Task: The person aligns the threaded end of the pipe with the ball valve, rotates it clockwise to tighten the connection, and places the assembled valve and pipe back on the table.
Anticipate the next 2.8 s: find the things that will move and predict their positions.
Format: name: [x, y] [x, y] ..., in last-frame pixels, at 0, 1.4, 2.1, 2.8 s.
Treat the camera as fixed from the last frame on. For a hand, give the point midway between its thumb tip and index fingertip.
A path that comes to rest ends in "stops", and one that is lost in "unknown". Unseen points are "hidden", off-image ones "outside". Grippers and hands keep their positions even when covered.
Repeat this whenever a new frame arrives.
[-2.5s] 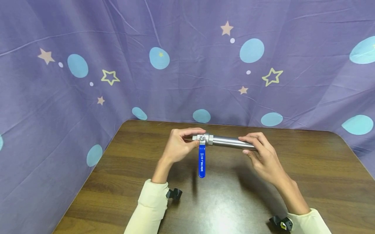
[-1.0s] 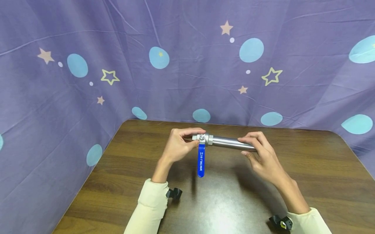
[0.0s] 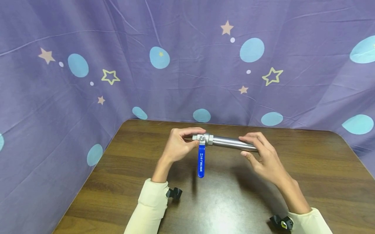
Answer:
ball valve with blue handle: [202, 143] [203, 143] [203, 147] [200, 156]
silver metal pipe: [236, 144] [237, 144] [236, 147] [232, 154]
left hand: [198, 138] [199, 138] [198, 142] [196, 151]
right hand: [236, 145] [238, 144] [237, 149] [232, 156]

